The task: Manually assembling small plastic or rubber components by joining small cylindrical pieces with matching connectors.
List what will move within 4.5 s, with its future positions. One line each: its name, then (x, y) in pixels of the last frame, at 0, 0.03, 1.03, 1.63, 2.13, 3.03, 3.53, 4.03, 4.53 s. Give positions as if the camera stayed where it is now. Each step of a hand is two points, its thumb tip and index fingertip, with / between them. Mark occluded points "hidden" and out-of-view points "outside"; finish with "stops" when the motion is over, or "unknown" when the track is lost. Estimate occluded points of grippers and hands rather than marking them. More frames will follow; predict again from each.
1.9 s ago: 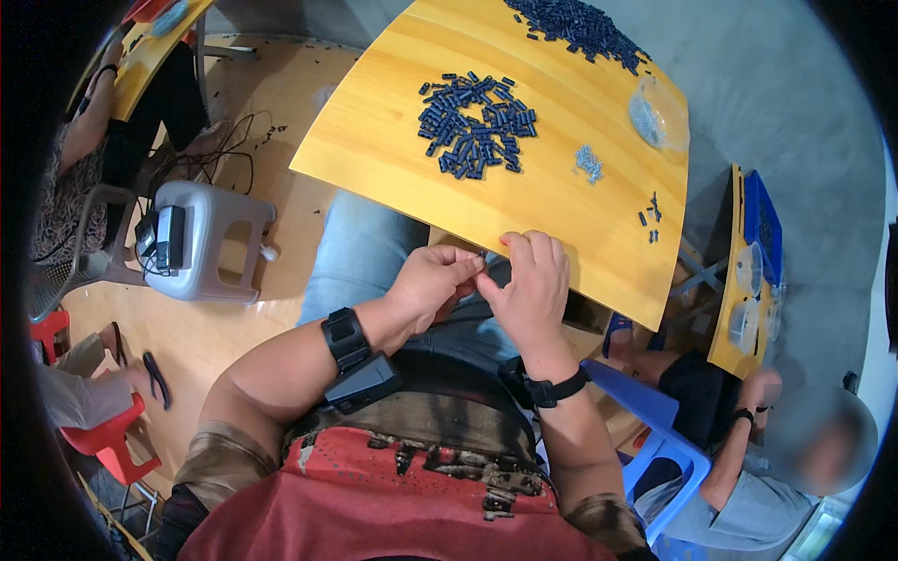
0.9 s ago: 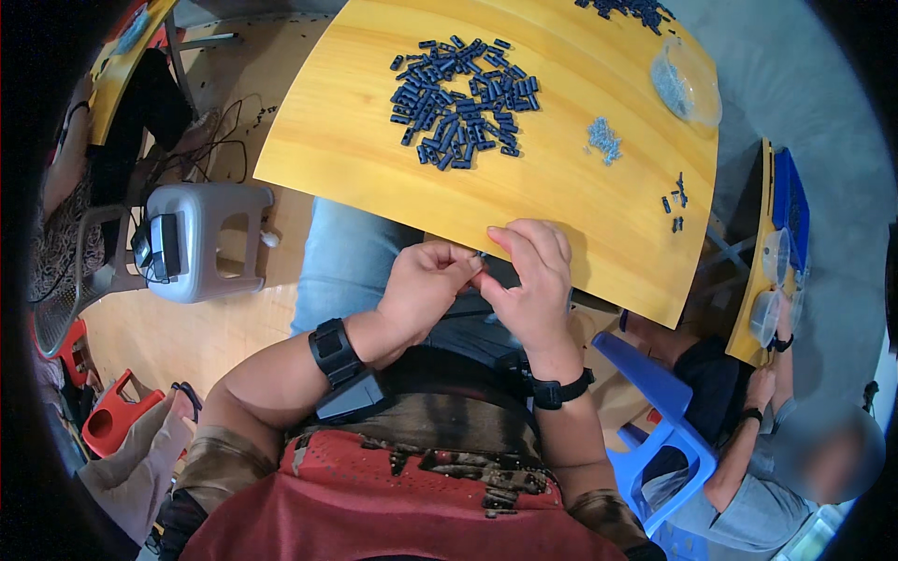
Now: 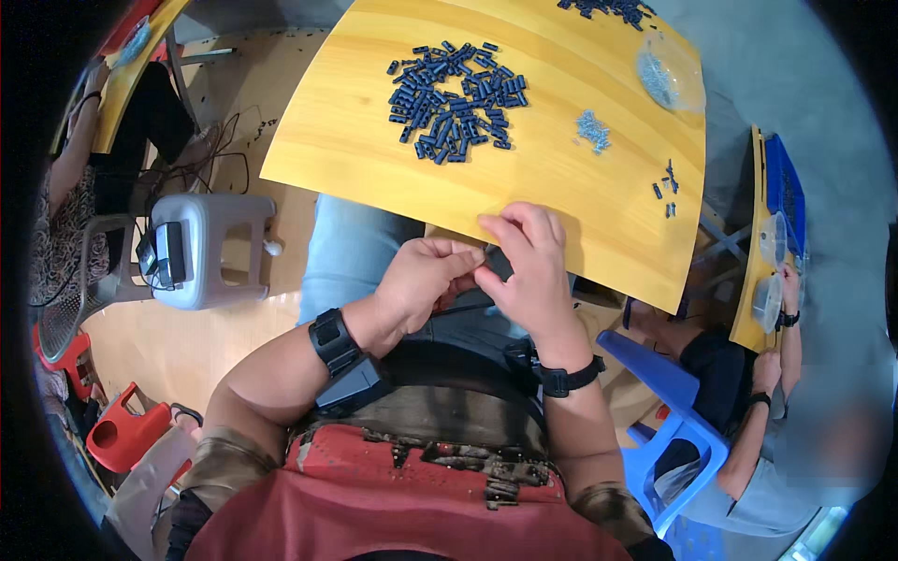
small black cylindrical piece: hidden hidden hidden hidden (499, 146) (496, 226) (503, 240) (501, 247) (492, 247)
left hand: (473, 251)/(477, 265) (476, 256)/(479, 269) (483, 275)/(489, 280) (487, 253)/(496, 261) (474, 231)/(488, 239) (481, 231)/(486, 229) (485, 248)/(494, 236) (485, 252)/(494, 249) (480, 252)/(484, 237)
right hand: (483, 267)/(489, 228) (484, 272)/(489, 236) (566, 314)/(566, 311) (575, 303)/(580, 290) (511, 159)/(513, 153) (508, 243)/(510, 230) (515, 253)/(517, 236) (509, 258)/(508, 243) (503, 263)/(507, 253)

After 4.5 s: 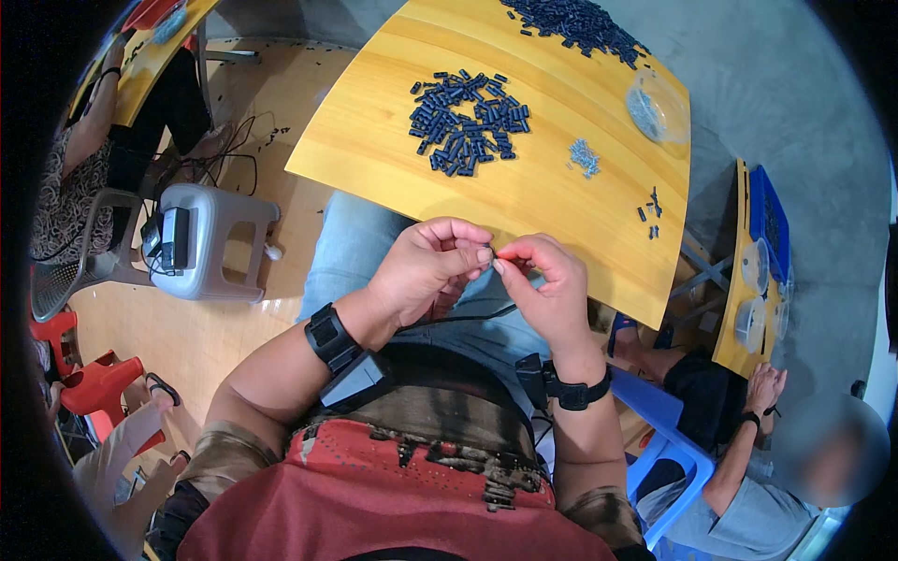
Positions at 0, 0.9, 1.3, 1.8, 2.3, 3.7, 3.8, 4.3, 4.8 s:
small black cylindrical piece: (491, 252) (495, 254) (494, 256) (500, 230) (492, 221) (494, 286) (492, 284) (503, 268) (504, 270)
tiny pale blue connector: hidden hidden hidden hidden (574, 169) (507, 274) (499, 285) (508, 270) (510, 271)
left hand: (480, 256)/(484, 244) (480, 254)/(487, 246) (485, 251)/(485, 259) (486, 233)/(493, 235) (483, 226)/(490, 228) (493, 295)/(493, 295) (493, 293)/(495, 291) (497, 277)/(502, 274) (497, 276)/(507, 273)
right hand: (501, 266)/(505, 257) (495, 272)/(499, 251) (491, 271)/(498, 252) (577, 198)/(580, 194) (575, 178)/(577, 177) (508, 297)/(513, 289) (510, 296)/(516, 288) (511, 274)/(512, 267) (511, 276)/(516, 269)

